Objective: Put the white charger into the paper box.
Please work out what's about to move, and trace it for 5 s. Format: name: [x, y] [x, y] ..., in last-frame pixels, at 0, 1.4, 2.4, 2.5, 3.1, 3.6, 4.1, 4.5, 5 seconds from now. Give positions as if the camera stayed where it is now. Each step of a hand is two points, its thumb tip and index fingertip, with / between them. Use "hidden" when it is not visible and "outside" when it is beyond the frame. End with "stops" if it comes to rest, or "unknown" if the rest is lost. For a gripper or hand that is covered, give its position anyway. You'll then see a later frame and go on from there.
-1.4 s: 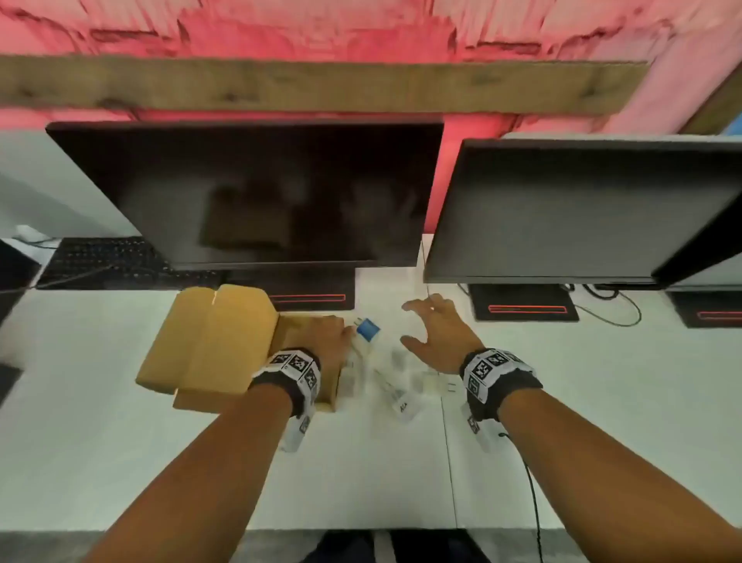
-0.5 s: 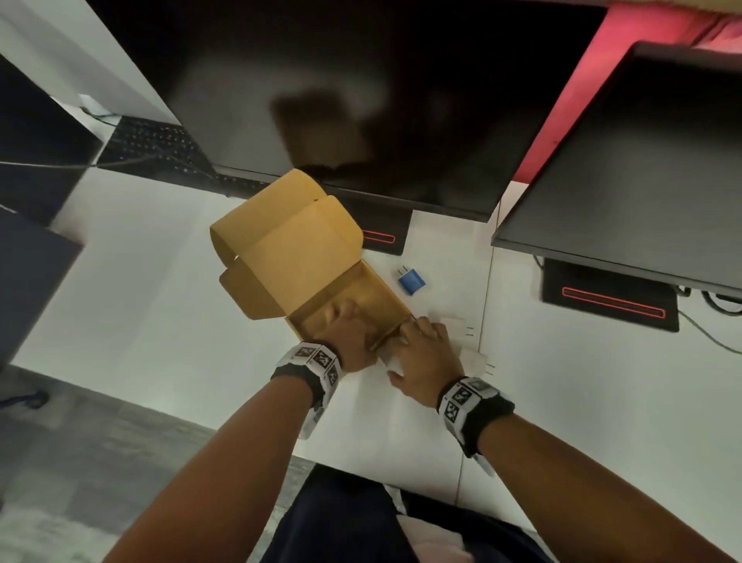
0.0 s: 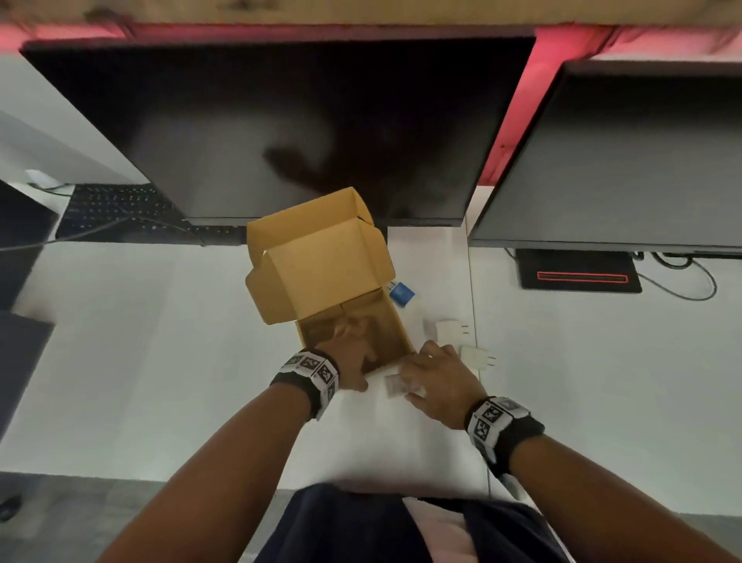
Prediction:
brown cardboard box: [336, 290] [398, 283] [372, 280] stops
white charger: [400, 384] [366, 309] [343, 311] stops
white charger: [449, 331] [449, 331] [452, 327] [451, 324] [375, 310] [362, 304] stops
white charger: [475, 359] [475, 359] [475, 359] [475, 359] [475, 359] [475, 359] [475, 357] [475, 355] [416, 291]
left hand: [362, 388]/[367, 368] [372, 313]/[367, 307] [345, 307]/[339, 303] [345, 307]/[338, 302] [346, 305]/[343, 307] [352, 303]/[342, 302] stops
right hand: [405, 395]/[405, 383] [376, 339]/[367, 337] [459, 339]/[447, 319] [457, 336]/[452, 314] [371, 319]/[385, 321] [368, 320]/[364, 310] [411, 319]/[404, 314] [471, 367]/[466, 345] [412, 301]/[422, 293]

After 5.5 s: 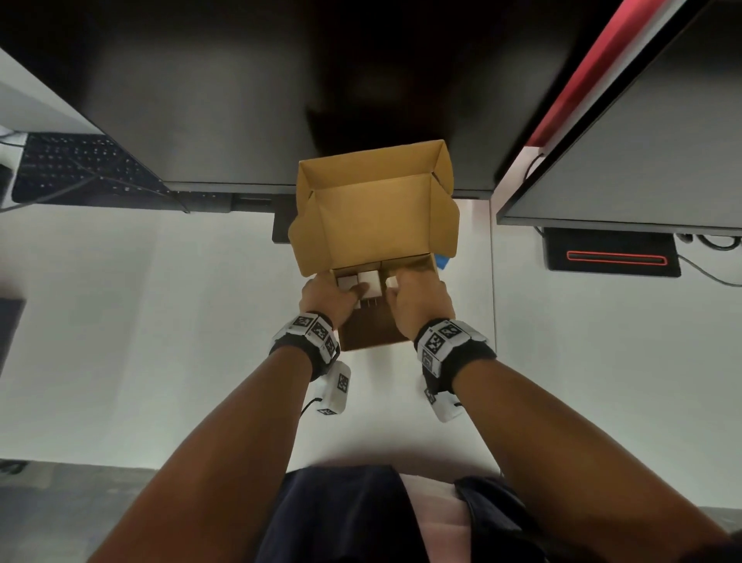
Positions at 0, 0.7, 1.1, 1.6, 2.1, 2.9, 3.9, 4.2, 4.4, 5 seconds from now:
white charger with logo: [492, 401] [492, 401] [492, 401] [492, 376] [418, 287] [412, 274] [415, 280] stops
slim white charger: [461, 366] [461, 366] [461, 366] [461, 366] hidden hidden [473, 341] [472, 307] [426, 308] [422, 310]
left hand: [366, 282]/[343, 281] [365, 281]/[343, 285] [364, 281]/[345, 281] [363, 281]/[347, 285] [364, 281]/[347, 287] [365, 283]/[349, 282] [351, 293]/[345, 288] stops
right hand: [385, 285]/[392, 288] [437, 292]/[429, 293] [480, 369]/[479, 356] [483, 392]/[494, 366] [414, 302]/[425, 296] [401, 304]/[423, 296] [463, 348]/[478, 324] [458, 312]/[474, 298] [427, 321]/[437, 317] [419, 308]/[419, 311]

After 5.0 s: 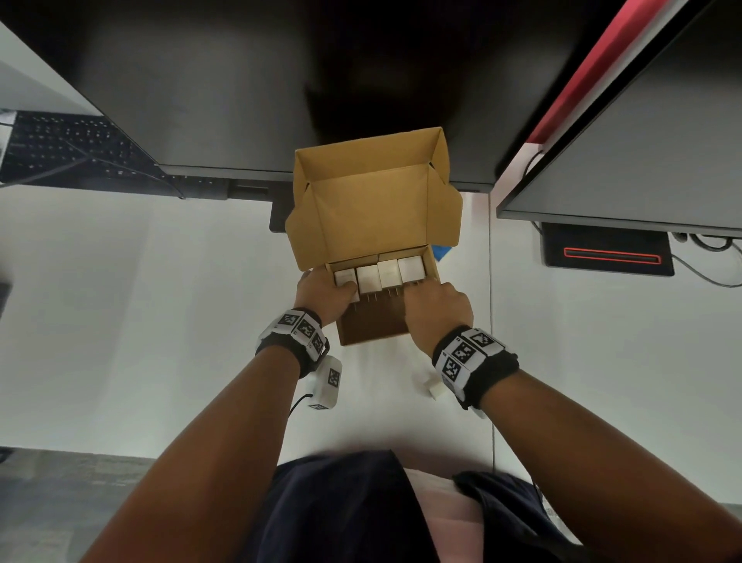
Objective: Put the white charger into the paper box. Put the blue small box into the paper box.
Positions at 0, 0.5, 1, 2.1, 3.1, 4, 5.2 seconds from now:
brown cardboard box: [377, 245] [376, 245] [379, 245] [378, 246] [379, 246] [379, 246] [346, 253]
small blue box-shaped charger: [441, 251] [441, 251] [441, 251] [441, 251] [441, 251] [441, 251] [445, 275]
white charger: [345, 281] [346, 281] [347, 281] [347, 280] [347, 281] [348, 283] [320, 295]
slim white charger: [420, 303] [416, 305] [413, 307] [404, 311] [420, 313] [431, 317] [423, 341]
left hand: [349, 282]/[342, 277] [350, 283]/[341, 278] [351, 283]/[341, 275] [350, 282]/[343, 276] [352, 283]/[341, 276] [351, 284]/[340, 278] [323, 300]/[322, 296]
right hand: [416, 300]/[417, 303] [431, 310]/[425, 309] [423, 308]/[416, 305] [413, 315]/[409, 313] [431, 313]/[437, 313] [406, 318]/[408, 316] [441, 276]/[435, 261]

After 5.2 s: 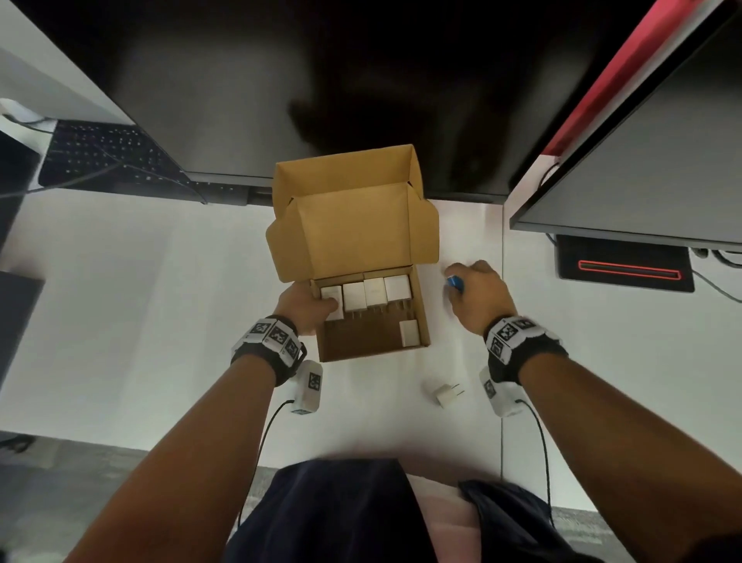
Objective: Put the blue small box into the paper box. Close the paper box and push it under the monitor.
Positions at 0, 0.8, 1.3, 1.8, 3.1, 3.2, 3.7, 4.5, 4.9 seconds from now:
brown cardboard box: [358, 259] [362, 258] [362, 258] [386, 261] [405, 263] [405, 264] [408, 269] [415, 339] [415, 333]
small blue box-shaped charger: [456, 283] [435, 318] [414, 354] [414, 354] [414, 354] [414, 354] [414, 354] hidden hidden
white charger: [332, 300] [335, 296] [335, 296] [354, 297] [371, 298] [371, 298] [371, 305] hidden hidden
small white charger: [446, 395] hidden hidden [453, 389] hidden hidden [412, 353] hidden hidden
left hand: [334, 304]/[334, 301] [335, 298]/[331, 292] [336, 299]/[332, 295] [359, 295]/[352, 297] [390, 300]/[369, 285] [391, 304]/[371, 287] [332, 303]/[342, 280] [367, 330]/[357, 300] [370, 305]/[358, 342]
right hand: [452, 284]/[446, 269] [377, 335]/[377, 318] [392, 316]/[397, 320] [445, 409]/[451, 384] [395, 344]/[409, 332] [391, 353]/[406, 340] [454, 304]/[454, 316] [463, 329]/[470, 321] [459, 338]/[465, 351]

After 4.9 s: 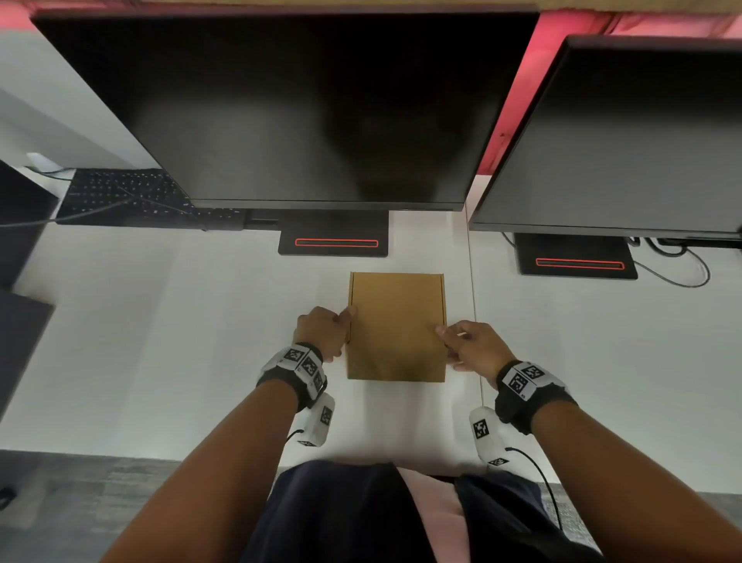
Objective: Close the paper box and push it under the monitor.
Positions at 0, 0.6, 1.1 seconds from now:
brown cardboard box: [397, 326] [407, 325] [407, 313]
left hand: [355, 304]/[346, 340] [372, 344]/[359, 354] [368, 340]/[366, 279]
right hand: [435, 327]/[443, 341] [441, 354]/[451, 353] [440, 351]/[460, 319]

